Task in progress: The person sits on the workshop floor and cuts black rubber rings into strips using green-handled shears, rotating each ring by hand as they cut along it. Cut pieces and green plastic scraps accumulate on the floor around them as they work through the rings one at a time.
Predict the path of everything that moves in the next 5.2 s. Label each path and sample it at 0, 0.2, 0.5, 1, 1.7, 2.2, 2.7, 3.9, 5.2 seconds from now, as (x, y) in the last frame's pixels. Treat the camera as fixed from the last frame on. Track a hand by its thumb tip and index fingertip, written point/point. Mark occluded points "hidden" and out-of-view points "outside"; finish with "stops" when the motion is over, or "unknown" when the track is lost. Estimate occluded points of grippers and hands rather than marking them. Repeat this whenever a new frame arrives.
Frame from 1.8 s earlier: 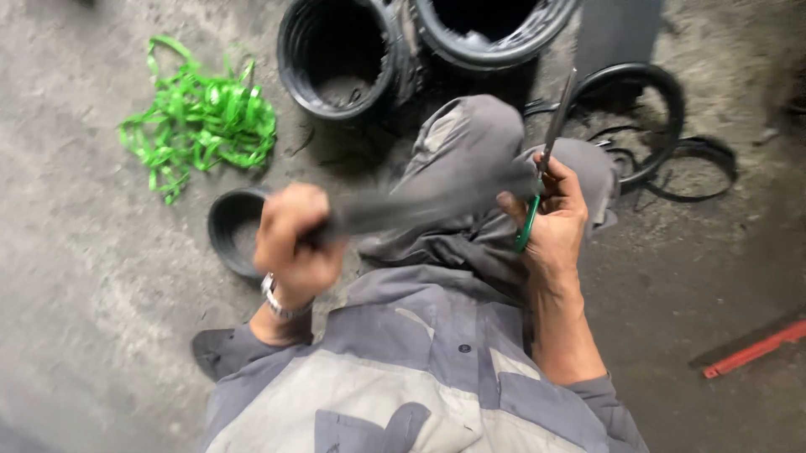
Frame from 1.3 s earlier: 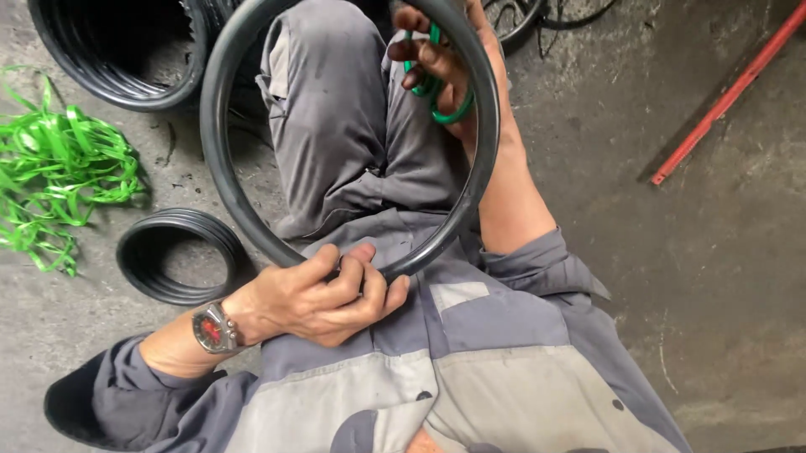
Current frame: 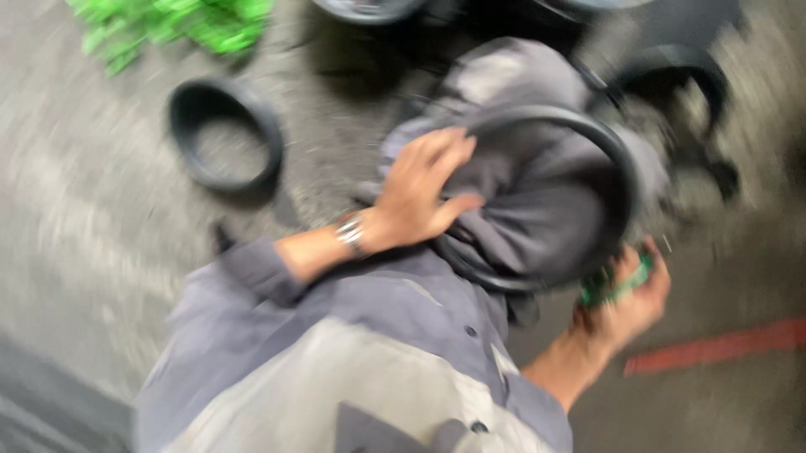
green-handled shears: (623, 277) (654, 262) (576, 202) (522, 171) (530, 203) (589, 233) (569, 172) (648, 325) (760, 351)
smooth black rubber ring: (534, 199) (553, 202) (448, 134) (145, 142) (173, 164) (217, 178) stops
black rubber ring with ragged edge: (661, 101) (661, 101) (661, 101) (661, 101) (661, 101) (661, 101) (661, 101) (537, 86) (448, 87)
left hand: (476, 206)/(468, 149) (476, 166)/(475, 119) (332, 120)/(319, 80) (173, 191)/(165, 191) (184, 211)/(186, 213) outside (338, 156)/(307, 115) (566, 292)/(660, 246) outside
right hand: (626, 251)/(646, 242) (624, 259)/(650, 254) (542, 201)/(583, 174) (494, 187)/(520, 167) (501, 217)/(527, 195) (585, 221)/(608, 214) (549, 186)/(576, 174) (561, 336)/(640, 280) (736, 329)/(774, 337)

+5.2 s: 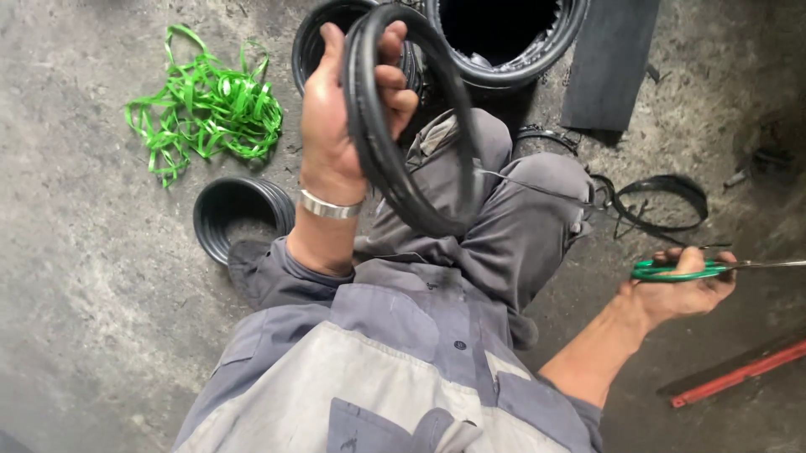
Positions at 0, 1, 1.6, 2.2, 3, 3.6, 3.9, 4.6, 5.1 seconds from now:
green-handled shears: (718, 267) (493, 232) (482, 232) (502, 243) (508, 243) (511, 241) (511, 241) (516, 239) (523, 235)
black rubber ring with ragged edge: (411, 122) (394, 123) (394, 120) (414, 125) (420, 126) (423, 131) (426, 135) (435, 139) (442, 142)
left hand: (323, 25)/(393, 27) (344, 68)/(416, 61) (336, 50)/(406, 30) (370, 83)/(440, 62) (388, 96)/(456, 74) (406, 108)/(468, 89) (410, 117)/(471, 98) (428, 131)/(485, 113) (445, 141)/(496, 122)
right hand: (692, 253)/(724, 252) (473, 258)/(506, 218) (470, 261)/(495, 220) (489, 274)/(515, 235) (499, 272)/(521, 235) (500, 271)/(525, 234) (500, 273)/(523, 234) (506, 271)/(530, 231) (511, 269)/(536, 229)

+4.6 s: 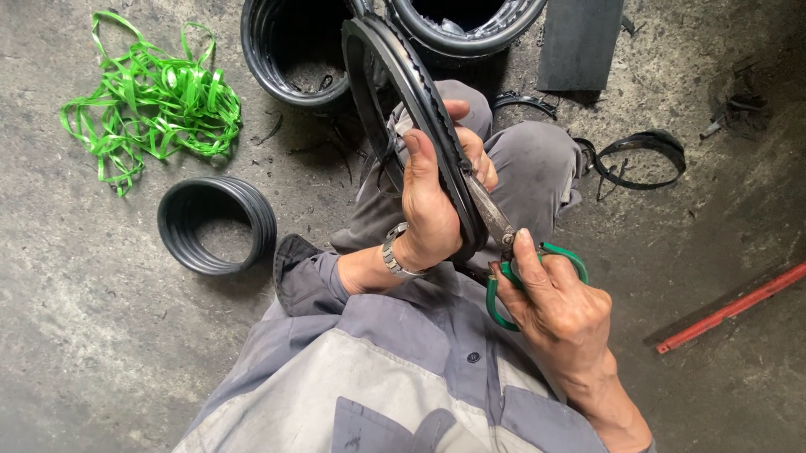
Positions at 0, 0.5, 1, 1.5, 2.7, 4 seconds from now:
green-handled shears: (506, 239) (513, 235) (528, 233) (528, 257) (519, 245) (522, 239)
black rubber ring with ragged edge: (413, 138) (421, 140) (439, 144) (405, 147) (428, 129) (439, 131)
left hand: (404, 138)/(462, 111) (422, 146)/(474, 119) (444, 163)/(494, 142) (378, 125)/(438, 90) (381, 113)/(462, 99) (420, 140)/(489, 137)
right hand: (499, 272)/(520, 232) (504, 270)/(525, 229) (516, 259)/(544, 216) (513, 293)/(541, 245) (518, 271)/(536, 235) (517, 274)/(538, 231)

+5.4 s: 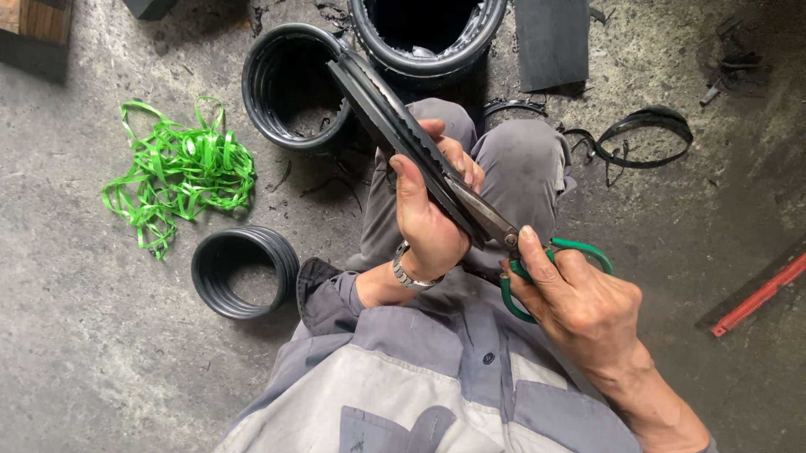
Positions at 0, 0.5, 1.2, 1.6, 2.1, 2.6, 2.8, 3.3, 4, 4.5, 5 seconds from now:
green-handled shears: (510, 239) (511, 235) (518, 210) (524, 230) (502, 234) (505, 234) (507, 234) (515, 230) (519, 226) (523, 225) (527, 226)
black rubber ring with ragged edge: (409, 148) (414, 148) (435, 158) (411, 161) (390, 148) (404, 142) (409, 143) (416, 140) (425, 146) (432, 152) (440, 159)
left hand: (389, 163)/(439, 130) (405, 167)/(451, 139) (447, 192)/(481, 161) (366, 142)/(438, 144) (350, 130)/(407, 104) (380, 141)/(433, 114) (388, 147)/(444, 127) (408, 152)/(461, 132) (433, 164)/(481, 148) (448, 180)/(485, 160) (468, 206)/(501, 183)
right hand: (510, 273)/(521, 230) (513, 269)/(522, 225) (511, 242)/(527, 199) (518, 265)/(537, 213) (499, 267)/(514, 220) (506, 269)/(519, 223) (506, 271)/(521, 223) (511, 268)/(526, 221) (516, 267)/(531, 219) (521, 268)/(535, 219) (526, 268)/(539, 217)

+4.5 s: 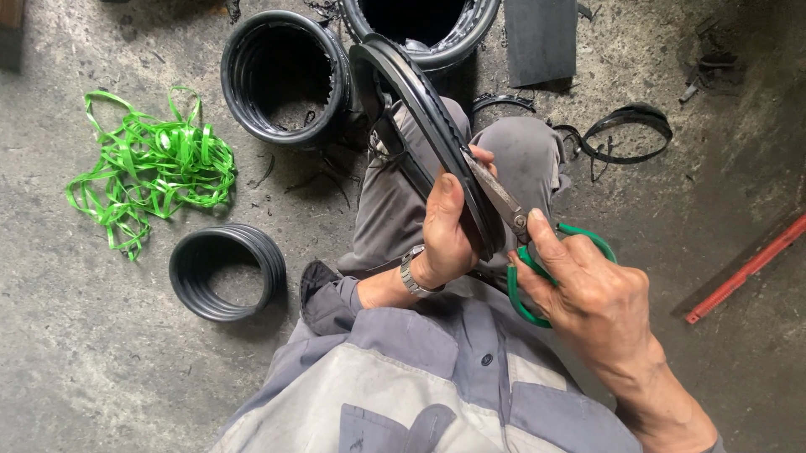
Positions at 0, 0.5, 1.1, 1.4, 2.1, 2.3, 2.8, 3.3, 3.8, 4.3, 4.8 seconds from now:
green-handled shears: (519, 221) (524, 222) (514, 240) (518, 249) (515, 244) (515, 242) (517, 240) (521, 238) (524, 235) (529, 232) (530, 231)
black rubber ring with ragged edge: (426, 147) (433, 155) (429, 164) (413, 164) (412, 160) (412, 155) (417, 152) (427, 158) (430, 164) (433, 162) (435, 171)
left hand: (443, 177)/(480, 155) (463, 203)/(495, 179) (365, 131)/(445, 106) (345, 133)/(424, 112) (354, 132)/(431, 112) (364, 137)/(440, 118) (387, 145)/(457, 131) (408, 159)/(474, 150) (426, 167)/(485, 160) (440, 180)/(493, 171) (456, 197)/(499, 177)
right hand: (517, 264)/(532, 215) (523, 264)/(536, 213) (519, 287)/(529, 231) (521, 286)/(532, 235) (516, 282)/(530, 231) (516, 280)/(531, 232) (518, 280)/(532, 229) (520, 281)/(535, 228) (523, 278)/(538, 226) (526, 277)/(541, 224) (531, 277)/(544, 223)

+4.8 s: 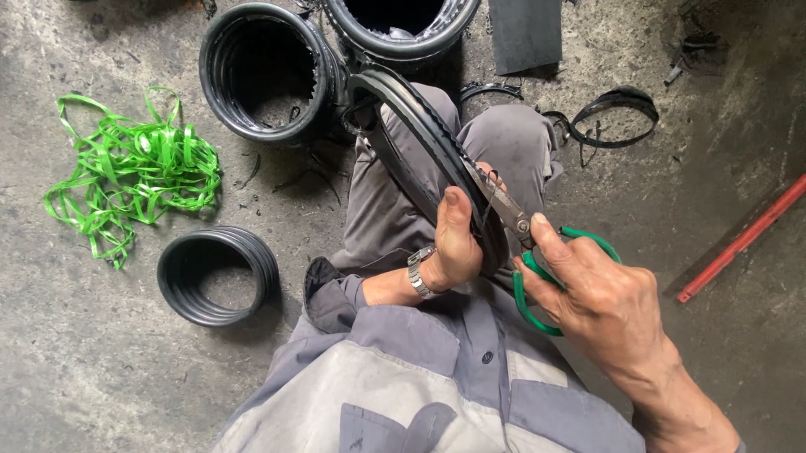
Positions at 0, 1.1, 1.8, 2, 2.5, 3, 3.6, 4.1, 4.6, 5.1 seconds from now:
green-handled shears: (523, 226) (502, 231) (506, 231) (507, 232) (509, 229) (514, 226) (516, 222) (522, 235) (509, 238) (510, 241)
black rubber ring with ragged edge: (426, 167) (392, 145) (401, 145) (399, 143) (404, 146) (413, 152) (421, 159) (429, 167) (394, 133) (395, 133)
left hand: (447, 194)/(490, 173) (325, 116)/(398, 89) (355, 122)/(424, 107) (363, 127)/(430, 114) (381, 141)/(442, 127) (406, 151)/(461, 144) (436, 171)/(482, 159) (384, 135)/(457, 128) (333, 117)/(410, 98) (340, 122)/(415, 106)
right hand: (525, 273)/(537, 219) (503, 267)/(517, 220) (506, 271)/(521, 221) (508, 273)/(522, 223) (507, 274)/(522, 222) (512, 271)/(527, 220) (516, 266)/(529, 213) (522, 277)/(536, 223) (509, 278)/(525, 231) (507, 278)/(524, 228)

